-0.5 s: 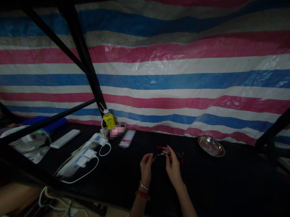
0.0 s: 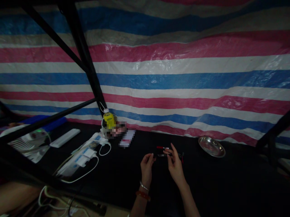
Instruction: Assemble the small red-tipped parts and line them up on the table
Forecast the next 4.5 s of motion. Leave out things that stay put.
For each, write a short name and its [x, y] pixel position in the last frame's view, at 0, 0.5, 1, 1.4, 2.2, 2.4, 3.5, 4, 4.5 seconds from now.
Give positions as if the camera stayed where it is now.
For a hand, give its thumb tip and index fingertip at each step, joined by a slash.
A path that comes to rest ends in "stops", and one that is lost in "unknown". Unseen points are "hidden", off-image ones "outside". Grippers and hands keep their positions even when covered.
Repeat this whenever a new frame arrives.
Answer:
left hand: [153, 155]/[152, 155] [155, 155]/[154, 155] [156, 155]/[155, 155] [158, 155]/[157, 154] [157, 156]/[156, 155] [158, 156]/[158, 154] [156, 155]/[157, 154] [159, 154]/[161, 148] [179, 164]/[182, 163]
right hand: [168, 155]/[171, 144] [166, 155]/[169, 144] [163, 155]/[164, 146] [167, 152]/[168, 148] [171, 155]/[170, 152] [171, 159]/[171, 157] [183, 157]/[185, 154] [182, 160]/[183, 156] [185, 159]/[186, 158]

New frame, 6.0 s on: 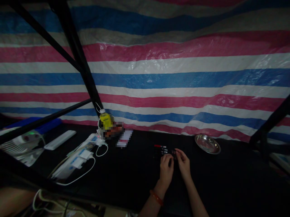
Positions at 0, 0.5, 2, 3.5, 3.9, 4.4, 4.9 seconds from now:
black pen with white label: [174, 153] [174, 155] [163, 151] [167, 151] [164, 151] [165, 150] [173, 149]
left hand: [171, 159]/[174, 159] [174, 160]/[177, 161] [153, 150]/[152, 148] [163, 151]/[162, 151] [161, 150]/[161, 151] [162, 150]/[163, 151] [163, 154]/[165, 153]
right hand: [177, 152]/[175, 150] [176, 153]/[175, 151] [171, 152]/[169, 150] [175, 146]/[171, 147] [167, 147]/[167, 141] [168, 148]/[169, 146] [175, 149]/[175, 146]

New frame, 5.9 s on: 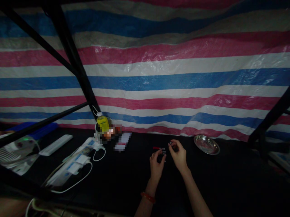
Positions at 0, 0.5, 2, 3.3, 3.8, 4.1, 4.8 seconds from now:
black pen with white label: [171, 145] [163, 152] [160, 153] hidden hidden hidden hidden
left hand: [164, 156]/[162, 150] [158, 155]/[158, 152] [156, 159]/[153, 151] [172, 157]/[176, 159] [172, 157]/[174, 160] [177, 160]/[181, 161] [173, 159]/[177, 159]
right hand: [170, 144]/[171, 141] [167, 151]/[169, 150] [179, 156]/[180, 154] [180, 156]/[180, 155] [181, 154]/[182, 152] [179, 155]/[180, 153] [177, 155]/[178, 152]

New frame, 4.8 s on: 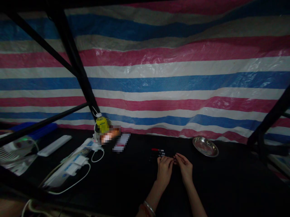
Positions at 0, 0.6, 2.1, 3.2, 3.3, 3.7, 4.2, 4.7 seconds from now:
black pen with white label: [174, 158] [171, 156] [162, 154] [159, 154] stops
left hand: [172, 161]/[176, 161] [169, 160]/[172, 159] [152, 159]/[154, 155] [151, 155]/[153, 156] [151, 154]/[153, 155] [149, 151]/[151, 153] stops
right hand: [176, 157]/[177, 154] [172, 158]/[172, 154] [169, 153]/[170, 149] [166, 156]/[165, 152] [166, 155]/[165, 152] [164, 155]/[165, 152] [165, 157]/[163, 154] [164, 157]/[163, 155]

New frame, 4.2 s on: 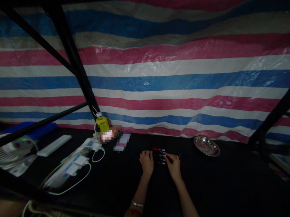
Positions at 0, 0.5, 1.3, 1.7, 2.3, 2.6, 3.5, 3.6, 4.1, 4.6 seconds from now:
black pen with white label: hidden hidden [180, 157] [179, 157] [179, 157] [178, 158] [174, 155] [171, 155] stops
left hand: [151, 152]/[152, 154] [150, 153]/[151, 154] [150, 153]/[151, 154] [148, 151]/[150, 152] [173, 162]/[177, 158] [175, 166]/[179, 161] [168, 161]/[170, 157] [167, 161]/[169, 156] stops
right hand: [166, 157]/[164, 154] [166, 157]/[164, 155] [181, 159]/[182, 156] [180, 159]/[180, 156] [178, 158]/[179, 152] [178, 158]/[178, 156] [176, 156]/[174, 154] [173, 157]/[170, 155] [171, 157]/[169, 157] [171, 157]/[171, 155]

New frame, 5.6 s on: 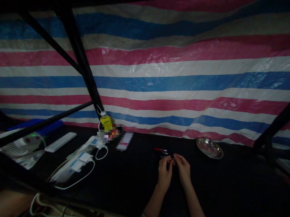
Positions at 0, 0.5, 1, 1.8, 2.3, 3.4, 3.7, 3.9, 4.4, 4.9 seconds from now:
black pen with white label: [173, 157] [170, 157] [169, 155] [164, 151] [166, 151] [161, 151] [161, 152] [161, 152] stops
left hand: [171, 162]/[171, 158] [169, 161]/[169, 157] [166, 158]/[163, 152] [156, 155]/[156, 149] [158, 157]/[160, 151] [151, 149]/[153, 152] [151, 149]/[152, 151] [152, 149]/[152, 151] [151, 149]/[152, 151] [148, 148]/[151, 151]
right hand: [175, 156]/[174, 155] [172, 158]/[171, 156] [174, 156]/[175, 153] [173, 152]/[174, 150] [175, 152]/[178, 148] [165, 152]/[166, 150] [165, 154]/[165, 153] [165, 154]/[166, 153] [174, 157]/[175, 153] [186, 164]/[186, 165]

